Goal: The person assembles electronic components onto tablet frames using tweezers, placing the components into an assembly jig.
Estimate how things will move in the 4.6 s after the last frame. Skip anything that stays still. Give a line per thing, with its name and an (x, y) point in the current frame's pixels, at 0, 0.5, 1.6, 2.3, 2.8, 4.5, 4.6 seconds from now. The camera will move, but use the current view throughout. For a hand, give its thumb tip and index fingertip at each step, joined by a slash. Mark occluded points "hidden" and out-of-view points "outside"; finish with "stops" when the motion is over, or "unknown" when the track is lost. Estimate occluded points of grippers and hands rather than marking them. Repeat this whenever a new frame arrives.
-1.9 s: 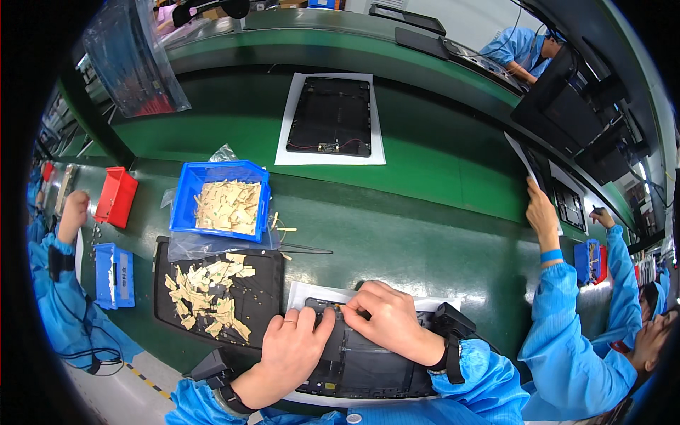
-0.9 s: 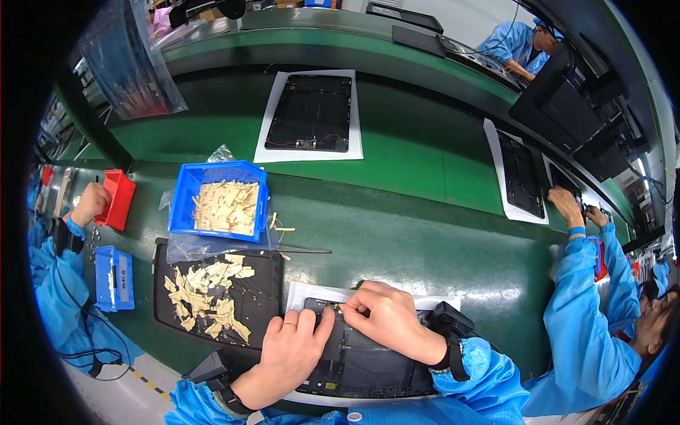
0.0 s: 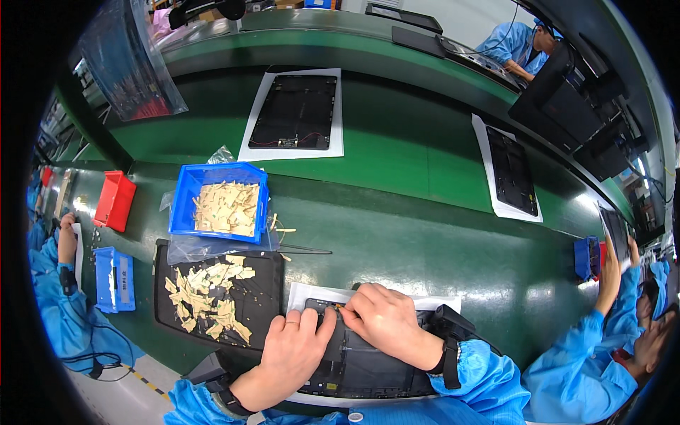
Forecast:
black tweezers: (306, 251) (306, 251) (306, 251) (306, 251) (306, 251) (372, 317) (372, 316)
left hand: (317, 334)/(329, 312) (310, 336)/(328, 313) (320, 333)/(330, 307) (321, 334)/(331, 304) (328, 329)/(325, 320) (336, 348)/(333, 335) (336, 348)/(333, 335)
right hand: (346, 311)/(357, 311) (354, 310)/(357, 299) (363, 302)/(360, 297) (360, 306)/(358, 300) (344, 302)/(349, 298) (406, 311)/(393, 301) (406, 308)/(395, 298)

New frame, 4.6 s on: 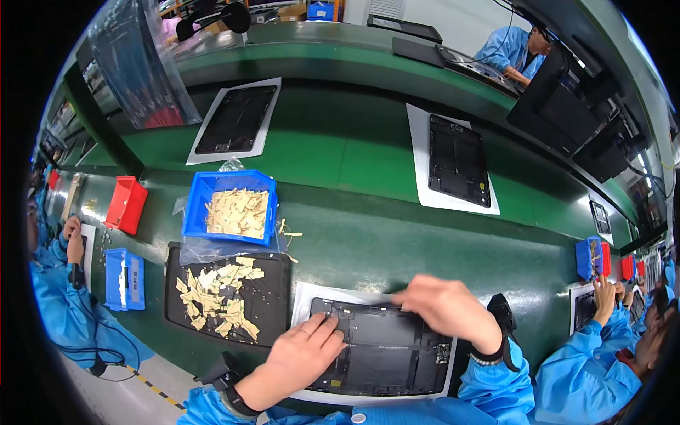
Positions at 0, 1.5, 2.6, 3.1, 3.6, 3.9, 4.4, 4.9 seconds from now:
black tablet frame: (378, 351) (335, 188) (273, 132) stops
black tablet frame: (236, 120) (236, 120) (213, 128) (90, 175) outside (447, 326) (385, 365) (383, 363)
white paper sheet: (367, 296) (332, 272) (259, 102) stops
white paper sheet: (225, 156) (225, 156) (216, 164) (85, 235) (329, 348) (474, 189) (396, 303) (372, 300)
black tweezers: (373, 314) hidden (347, 267) stops
left hand: (339, 347)/(337, 334) (273, 135)/(277, 123) (183, 152)/(184, 127) (64, 162)/(64, 157) outside (274, 405)/(279, 280) (331, 341)/(311, 299) (341, 336)/(340, 329)
right hand: (406, 307)/(396, 298) (439, 204)/(428, 194) (400, 203)/(396, 190) (398, 285)/(388, 265) outside/(338, 399) (505, 322)/(489, 314) (386, 415)/(371, 411) (393, 322)/(395, 315)

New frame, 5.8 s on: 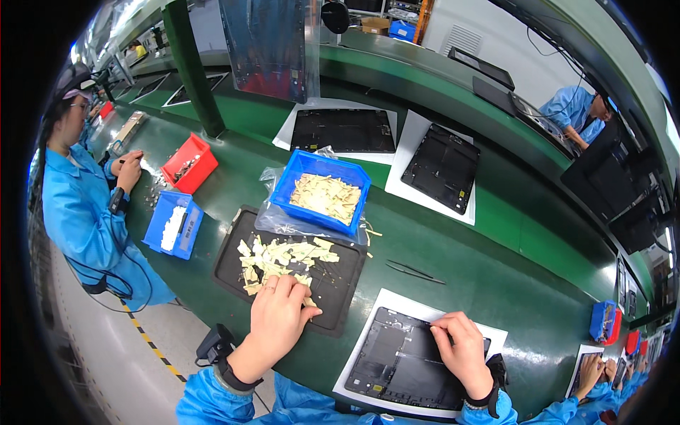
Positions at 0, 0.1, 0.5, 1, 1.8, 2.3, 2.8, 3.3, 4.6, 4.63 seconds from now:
small orange-black flex component: (309, 303) (308, 302) (359, 317) (395, 347) (400, 340) (407, 334) (426, 298) (391, 303) (333, 285) (336, 285)
left hand: (314, 311)/(306, 297) (311, 310)/(305, 296) (349, 331)/(351, 326) (383, 348)/(394, 334) (387, 345)/(392, 336) (393, 342)/(400, 333) (332, 241)/(332, 241) (387, 312)/(386, 300) (323, 289)/(328, 269) (327, 289)/(331, 266)
right hand: (433, 330)/(437, 328) (432, 334)/(436, 331) (416, 350)/(401, 344) (406, 355)/(398, 341) (414, 347)/(413, 335) (412, 345)/(413, 337) (435, 304)/(435, 298) (394, 308)/(396, 299) (376, 219)/(378, 215) (370, 213)/(374, 210)

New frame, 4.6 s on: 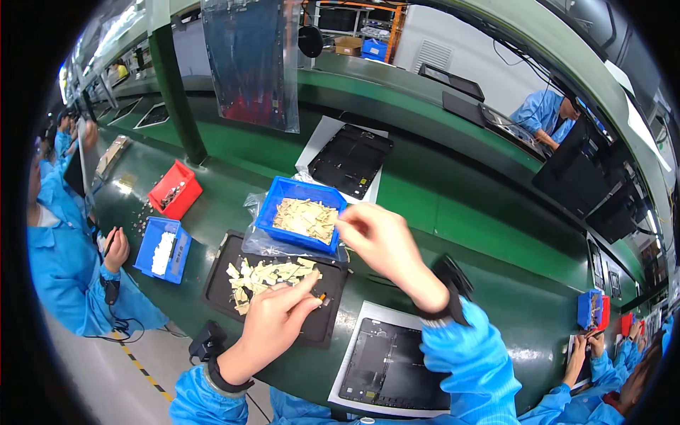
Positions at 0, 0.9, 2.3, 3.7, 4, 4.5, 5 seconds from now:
small orange-black flex component: (322, 297) (400, 355) (388, 327) stops
left hand: (313, 302)/(315, 280) (385, 357)/(384, 334) (362, 355)/(375, 337) (366, 353)/(377, 332) (361, 355)/(374, 333) (364, 353)/(387, 332) (360, 357)/(374, 331)
right hand: (348, 229)/(351, 227) (403, 356)/(402, 354) (394, 332)/(399, 332) (392, 332)/(400, 329) (402, 336)/(397, 327) (412, 332)/(403, 327) (412, 333)/(404, 328)

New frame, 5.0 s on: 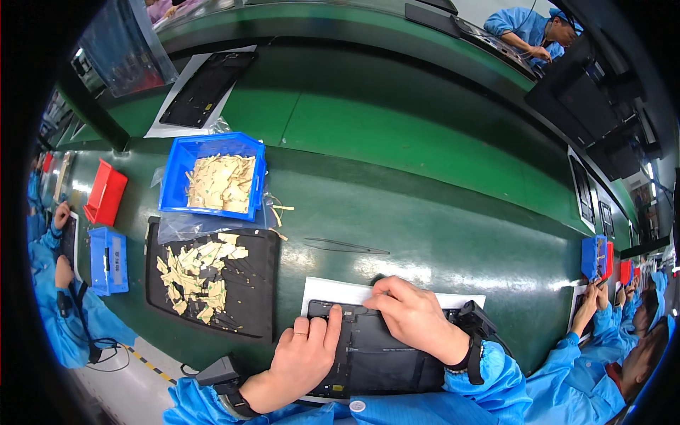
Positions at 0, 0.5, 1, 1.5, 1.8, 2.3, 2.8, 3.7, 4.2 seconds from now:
black tablet frame: (376, 353) (376, 353) (376, 353) (371, 353) (468, 175) (442, 120) stops
black tablet frame: (206, 89) (206, 89) (206, 89) (206, 89) (177, 94) (173, 90) (225, 70) (367, 347) (362, 357)
white paper sheet: (344, 291) (344, 291) (344, 291) (345, 293) (471, 92) (500, 162) stops
white paper sheet: (175, 93) (175, 93) (175, 93) (175, 93) (136, 137) (137, 132) (254, 75) (385, 288) (364, 290)
left hand: (323, 341)/(334, 308) (317, 342)/(320, 317) (333, 347)/(330, 340) (127, 165)/(123, 171) (195, 124)/(180, 113) (175, 115)/(175, 107) (189, 119)/(197, 90) (306, 394)/(330, 388) (341, 318)/(340, 310)
right hand: (382, 307)/(370, 303) (342, 305)/(347, 300) (341, 307)/(345, 296) (393, 312)/(400, 297) (526, 146)/(527, 143) (430, 170)/(430, 154) (428, 233)/(427, 219) (457, 312)/(457, 293) (379, 308)/(386, 302)

